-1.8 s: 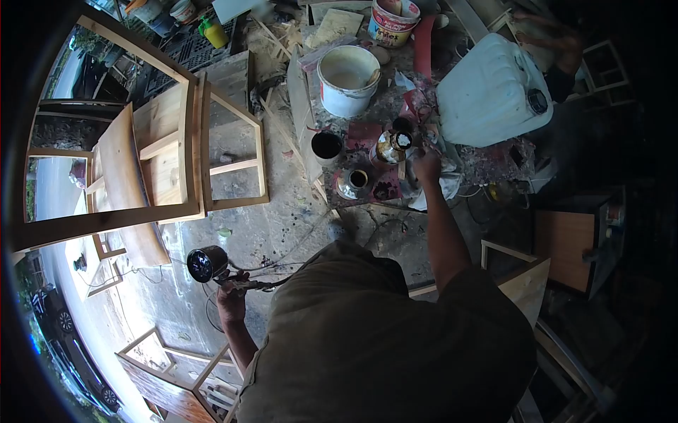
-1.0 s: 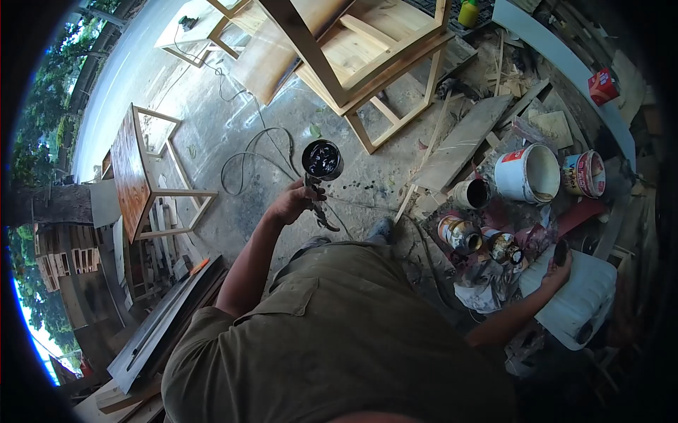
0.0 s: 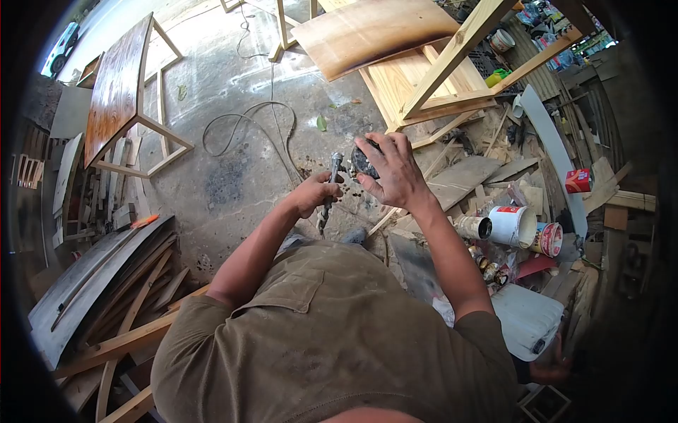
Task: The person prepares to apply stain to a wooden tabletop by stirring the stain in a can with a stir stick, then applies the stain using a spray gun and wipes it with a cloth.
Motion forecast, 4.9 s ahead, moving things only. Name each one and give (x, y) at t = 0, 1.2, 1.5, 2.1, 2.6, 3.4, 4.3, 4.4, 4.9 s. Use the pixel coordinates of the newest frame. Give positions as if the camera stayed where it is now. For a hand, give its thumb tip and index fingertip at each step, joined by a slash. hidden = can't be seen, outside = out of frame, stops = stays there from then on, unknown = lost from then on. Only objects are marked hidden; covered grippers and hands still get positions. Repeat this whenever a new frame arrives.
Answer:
spray gun with black cup: (337, 169) (282, 174) (301, 172) (355, 191) (411, 197) (408, 199) (390, 207) (388, 205) (375, 192)
round black cup lid: (367, 160) (291, 167) (327, 157) (372, 170) (427, 170) (428, 178) (408, 186) (406, 182) (393, 169)
stained white cloth: (444, 309) (444, 309) (444, 309) (444, 309) (486, 314) (522, 373) (468, 250) (460, 244) (431, 225)
long air hose: (322, 231) (278, 238) (292, 239) (350, 256) (395, 260) (393, 265) (377, 268) (375, 267) (367, 260)
left hand: (340, 192)/(342, 185) (283, 201)/(289, 192) (298, 196)/(306, 185) (348, 207)/(356, 202) (407, 211)/(409, 204) (402, 210)/(403, 215) (386, 226)/(389, 225) (385, 224)/(388, 223) (366, 223)/(371, 217)
right hand: (361, 177)/(361, 139) (273, 179)/(296, 135) (419, 258)/(412, 219) (454, 309)/(446, 309) (505, 323)/(495, 323) (509, 367)/(517, 351) (451, 213)/(465, 202) (442, 202)/(448, 186) (432, 185)/(432, 169)

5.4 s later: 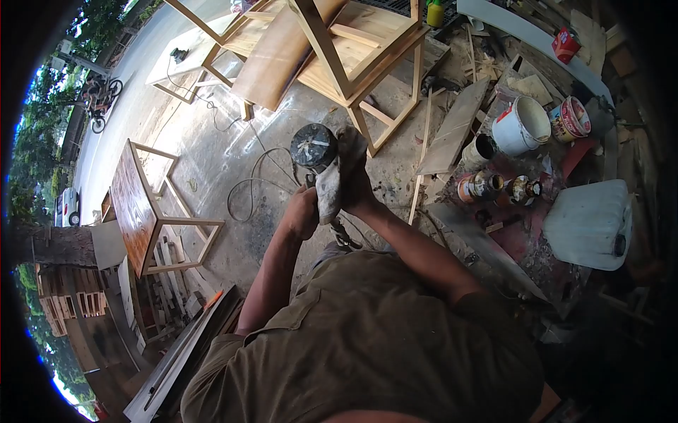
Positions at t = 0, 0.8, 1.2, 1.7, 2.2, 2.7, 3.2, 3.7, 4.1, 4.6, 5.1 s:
spray gun with black cup: (311, 176) (303, 161) (278, 172) (214, 171) (142, 177) (99, 144) (71, 119) (72, 107) (102, 106) (117, 114) (117, 109)
round black cup lid: (312, 145) (298, 132) (261, 143) (198, 142) (127, 142) (84, 127) (61, 117) (81, 107) (92, 103) (108, 114) (110, 106)
stained white cloth: (336, 178) (391, 208) (534, 257) (464, 229) hidden hidden hidden hidden hidden hidden hidden
long air hose: (351, 243) (349, 225) (343, 220) (261, 202) (176, 212) (125, 174) (117, 123) (120, 113) (131, 120) (138, 105) (138, 106)
left hand: (326, 202)/(332, 197) (315, 179)/(318, 172) (288, 181)/(290, 177) (224, 174)/(228, 177) (137, 177)/(149, 182) (141, 165)/(139, 162) (153, 126)/(142, 131) (167, 151)/(170, 154) (163, 161)/(165, 167) (155, 122)/(160, 126) (157, 124)/(159, 127)
right hand: (319, 177)/(339, 140) (388, 206)/(391, 185) (557, 235)/(566, 226) (270, 199)/(259, 168) (159, 194)/(158, 192) (104, 151)/(108, 154) (74, 118)/(79, 121) (74, 106)/(77, 105) (103, 108)/(107, 109) (117, 115)/(119, 114) (118, 108)/(120, 111)

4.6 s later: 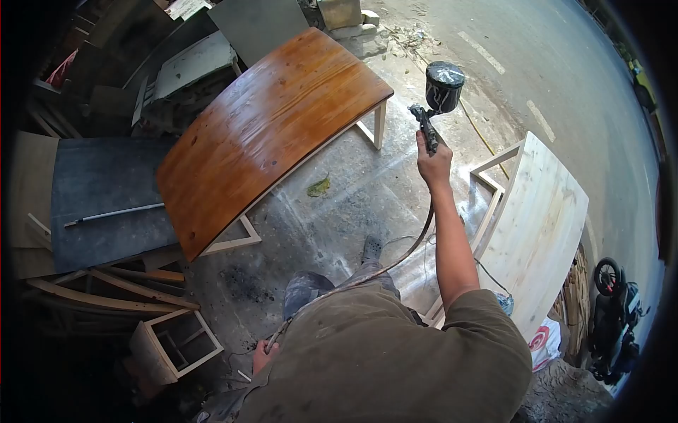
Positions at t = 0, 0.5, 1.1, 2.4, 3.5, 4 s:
spray gun with black cup: (428, 123) (444, 128) (518, 147) (427, 124) (430, 126) (360, 176)
round black cup lid: (446, 74) (473, 88) (575, 114) (443, 84) (445, 85) (367, 127)
long air hose: (371, 277) (376, 266) (399, 254) (380, 262) (376, 268) (330, 301)
left hand: (277, 344)/(272, 344) (289, 326)/(283, 328) (300, 305)/(295, 302) (291, 315)/(284, 313) (294, 313)/(287, 309) (259, 331)/(254, 329)
right hand: (418, 134)/(424, 132) (439, 143)/(430, 143) (520, 177)/(507, 153) (422, 138)/(425, 139) (425, 139)/(430, 147) (357, 191)/(362, 189)

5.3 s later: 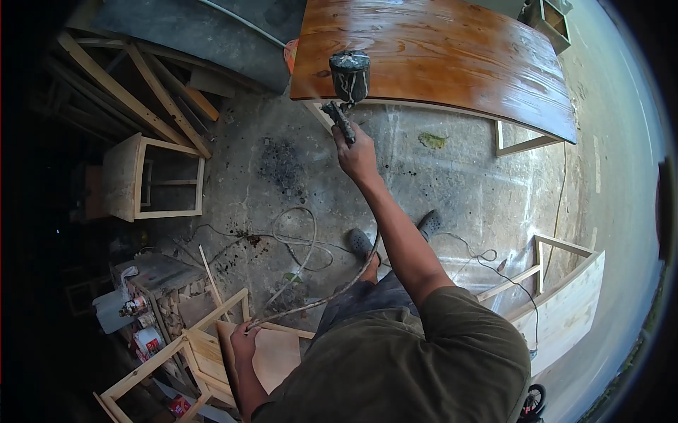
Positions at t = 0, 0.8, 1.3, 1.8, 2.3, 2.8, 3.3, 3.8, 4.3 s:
spray gun with black cup: (341, 112) (578, 164) (592, 152) (518, 120) (370, 92) (325, 80) (473, 92) (577, 135) (588, 131)
round black cup lid: (350, 60) (602, 145) (613, 139) (544, 95) (391, 48) (339, 37) (499, 61) (601, 122) (608, 120)
long air hose: (328, 299) (489, 262) (518, 238) (430, 243) (328, 257) (311, 253) (381, 248) (494, 225) (519, 212)
left hand: (259, 330)/(251, 325) (364, 257)/(345, 253) (393, 243)/(370, 246) (299, 248)/(279, 255) (231, 286)/(223, 295) (239, 298)/(232, 307) (286, 260)/(273, 262) (379, 222)/(360, 219) (409, 218)/(391, 217)
right hand: (337, 131)/(341, 124) (572, 169)/(570, 171) (586, 155)/(584, 159) (512, 129)/(512, 129) (365, 108)/(370, 105) (320, 95)/(327, 89) (466, 101)/(468, 103) (573, 139)/(572, 142) (583, 133)/(582, 135)

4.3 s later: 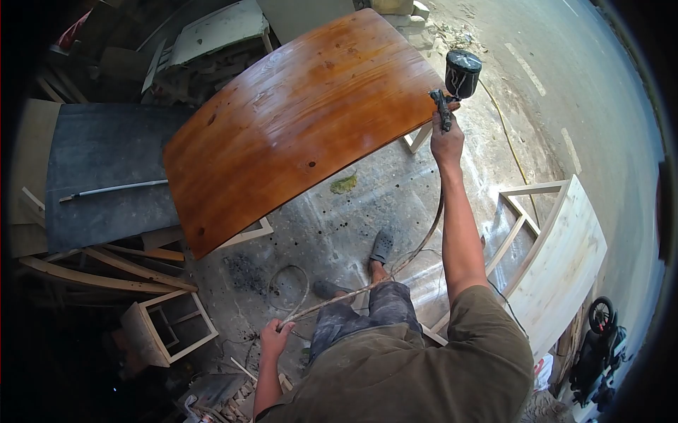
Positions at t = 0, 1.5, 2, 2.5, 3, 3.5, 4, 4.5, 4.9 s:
spray gun with black cup: (443, 104) (179, 244) (229, 192) (395, 111) (432, 77) (320, 119) (203, 198) (162, 223) (201, 176)
round black cup lid: (464, 60) (160, 213) (215, 151) (411, 56) (446, 31) (321, 66) (187, 158) (142, 192) (183, 135)
long air hose: (371, 287) (255, 358) (279, 341) (341, 307) (370, 280) (318, 310) (262, 340) (243, 338) (261, 327)
left hand: (293, 325)/(282, 328) (257, 394)/(257, 400) (259, 373)/(257, 378) (279, 333)/(273, 336) (294, 324)/(285, 328) (268, 345)/(264, 350) (254, 378)/(254, 384) (254, 382)/(255, 386) (242, 365)/(241, 370)
right hand: (435, 114)/(440, 114) (182, 255)/(183, 248) (229, 206)/(235, 200) (388, 122)/(396, 122) (425, 86)/(429, 87) (317, 130)/(324, 129) (202, 208)/(209, 202) (165, 234)/(169, 227) (200, 188)/(208, 183)

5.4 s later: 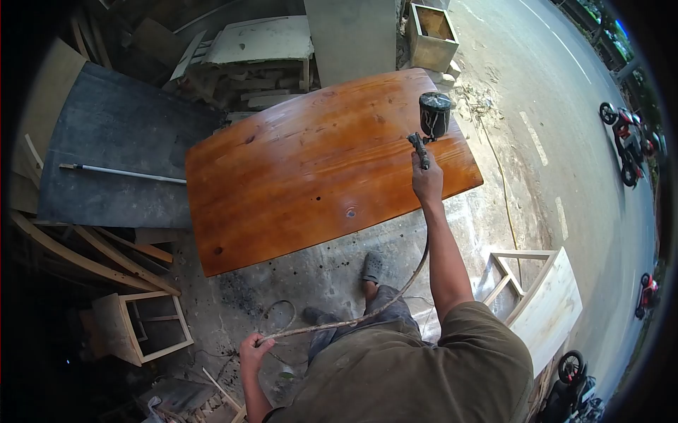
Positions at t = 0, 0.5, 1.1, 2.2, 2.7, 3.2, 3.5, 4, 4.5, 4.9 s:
spray gun with black cup: (421, 145) (468, 130) (333, 159) (228, 176) (384, 114) (459, 89) (420, 92) (285, 125) (184, 164) (192, 155)
round black cup lid: (435, 100) (482, 94) (342, 111) (220, 132) (393, 70) (470, 56) (431, 57) (287, 83) (176, 129) (186, 119)
long air hose: (371, 315) (407, 290) (303, 331) (230, 335) (330, 283) (394, 235) (362, 243) (252, 289) (192, 309) (188, 299)
left hand: (273, 341)/(265, 345) (298, 317)/(284, 323) (220, 352)/(215, 356) (169, 360)/(168, 365) (221, 310)/(217, 317) (267, 285)/(263, 294) (225, 292)/(222, 301) (164, 329)/(168, 338) (142, 356)/(148, 364) (139, 345)/(144, 353)
right hand: (416, 155)/(418, 155) (463, 138)/(465, 137) (328, 170)/(333, 166) (224, 186)/(231, 181) (381, 122)/(385, 121) (453, 95)/(456, 98) (415, 96)/(418, 101) (280, 132)/(288, 129) (182, 174)/(188, 171) (189, 163)/(197, 162)

